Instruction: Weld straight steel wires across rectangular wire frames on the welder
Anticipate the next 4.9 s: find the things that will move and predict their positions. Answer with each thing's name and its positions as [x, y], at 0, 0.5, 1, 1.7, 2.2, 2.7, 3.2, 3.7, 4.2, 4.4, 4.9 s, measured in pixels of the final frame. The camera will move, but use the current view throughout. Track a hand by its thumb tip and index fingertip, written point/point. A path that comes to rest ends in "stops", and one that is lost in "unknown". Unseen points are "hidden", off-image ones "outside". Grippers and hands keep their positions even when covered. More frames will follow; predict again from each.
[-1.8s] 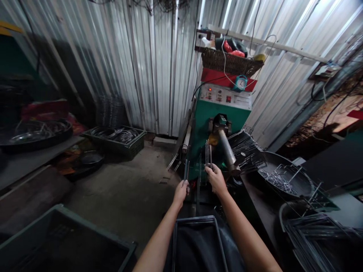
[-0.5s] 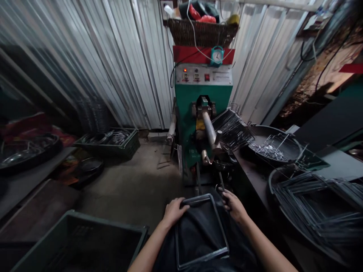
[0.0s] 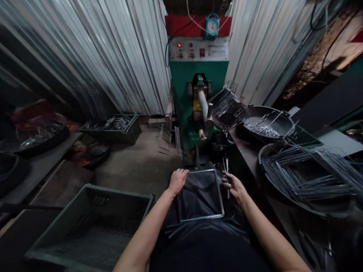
rectangular wire frame: hidden hidden hidden hidden hidden [197, 197] [211, 168] [217, 163] [220, 164] [221, 161] [224, 157]
few straight steel wires: [227, 176] [234, 180] [226, 170] [230, 166] [219, 172] [213, 175] [198, 169] [203, 164] hidden hidden hidden
left hand: [188, 175]/[190, 173] [189, 181]/[191, 177] [192, 187]/[192, 174] [180, 173]/[180, 172] [178, 176]/[177, 176] [178, 172]/[180, 175] [191, 147]/[193, 151] [198, 155]/[200, 155] [206, 154]/[202, 153] [207, 150]/[204, 150] [209, 145]/[206, 146]
right hand: [226, 174]/[225, 172] [234, 175]/[232, 173] [224, 179]/[223, 177] [227, 174]/[225, 173] [223, 180]/[221, 177] [219, 188]/[217, 182] [206, 194]/[197, 181] [209, 191]/[201, 179] [209, 189]/[201, 175] [208, 185]/[202, 172] [209, 179]/[203, 167]

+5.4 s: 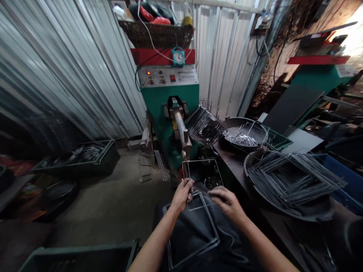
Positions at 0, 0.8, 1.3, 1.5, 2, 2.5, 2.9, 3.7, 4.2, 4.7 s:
rectangular wire frame: [204, 183] [200, 186] [196, 155] [195, 150] [196, 147] [197, 148] [194, 168] [179, 191] [192, 187] [192, 186]
few straight steel wires: [218, 193] [228, 183] [222, 154] [220, 149] [220, 149] [220, 147] [221, 169] [212, 184] [190, 182] [191, 180]
left hand: [192, 181]/[192, 184] [186, 183]/[186, 184] [184, 153]/[180, 155] [183, 147]/[180, 150] [185, 143]/[182, 147] [186, 144]/[183, 148] [181, 163]/[180, 165] [165, 189]/[164, 190] [177, 185]/[177, 185] [177, 185]/[177, 185]
right hand: [213, 197]/[208, 193] [228, 191]/[225, 188] [214, 160]/[215, 157] [213, 154]/[212, 151] [213, 153]/[213, 150] [215, 150]/[216, 149] [220, 176]/[218, 175] [215, 193]/[216, 189] [198, 219]/[187, 198] [201, 212]/[191, 195]

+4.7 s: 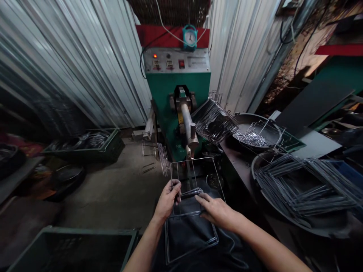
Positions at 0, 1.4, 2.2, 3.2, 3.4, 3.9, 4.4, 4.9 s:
rectangular wire frame: [196, 186] [192, 156] [189, 145] [190, 197] [184, 197] [178, 192] [182, 190] [183, 191]
few straight steel wires: [195, 180] [215, 152] [209, 142] [232, 181] [229, 184] [218, 171] [197, 181] [197, 180]
left hand: [180, 184]/[180, 184] [178, 153]/[177, 154] [177, 141]/[174, 143] [174, 189]/[173, 188] [168, 192]/[167, 191] [164, 188]/[162, 188] [167, 186]/[165, 186] [167, 187]/[166, 186]
right hand: [203, 215]/[194, 196] [212, 160]/[210, 160] [207, 148]/[207, 150] [231, 190]/[226, 186] [228, 188]/[224, 184] [214, 197]/[211, 189] [205, 214]/[195, 196] [208, 214]/[197, 196]

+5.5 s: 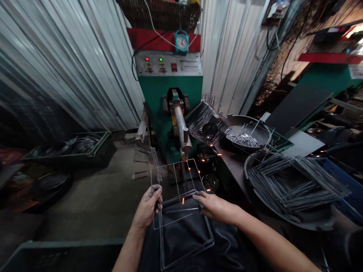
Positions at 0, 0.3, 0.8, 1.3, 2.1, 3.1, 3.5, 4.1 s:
rectangular wire frame: [178, 193] [176, 192] [174, 156] [171, 149] [184, 171] [189, 172] hidden hidden
left hand: [162, 188]/[162, 189] [161, 188]/[160, 189] [161, 154]/[159, 155] [159, 148]/[156, 150] [174, 170]/[172, 172] [177, 171]/[177, 170] [179, 172]/[178, 172] [173, 174]/[172, 173]
right hand: [203, 212]/[191, 197] [203, 213]/[194, 193] [195, 156]/[194, 159] [190, 149]/[190, 152] [202, 174]/[201, 176] [206, 188]/[207, 184] [203, 197]/[203, 194] [201, 197]/[199, 194]

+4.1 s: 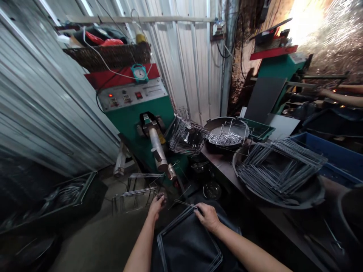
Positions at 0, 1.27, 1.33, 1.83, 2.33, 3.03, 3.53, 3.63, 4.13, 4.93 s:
welded wire grid: [136, 199] [136, 199] [136, 199] [136, 199] [134, 195] [136, 193] [140, 201] [140, 202] [141, 201] [133, 189]

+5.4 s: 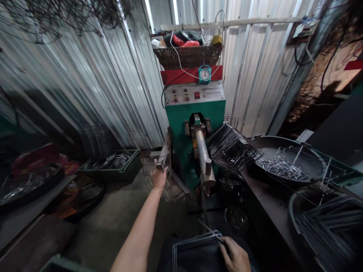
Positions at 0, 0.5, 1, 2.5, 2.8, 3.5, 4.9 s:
bundle of steel wire pieces: [179, 182] [179, 182] [172, 186] [172, 206] [174, 221] [181, 262] outside
left hand: [167, 167]/[157, 160] [167, 168]/[161, 161] [166, 170]/[161, 159] [169, 172]/[159, 160] [169, 174]/[163, 164] [191, 233]/[177, 210] [193, 268]/[181, 233]
right hand: [221, 245]/[217, 240] [190, 221]/[187, 211] [167, 200]/[170, 196] [169, 212]/[171, 213] [172, 228]/[173, 228] outside outside

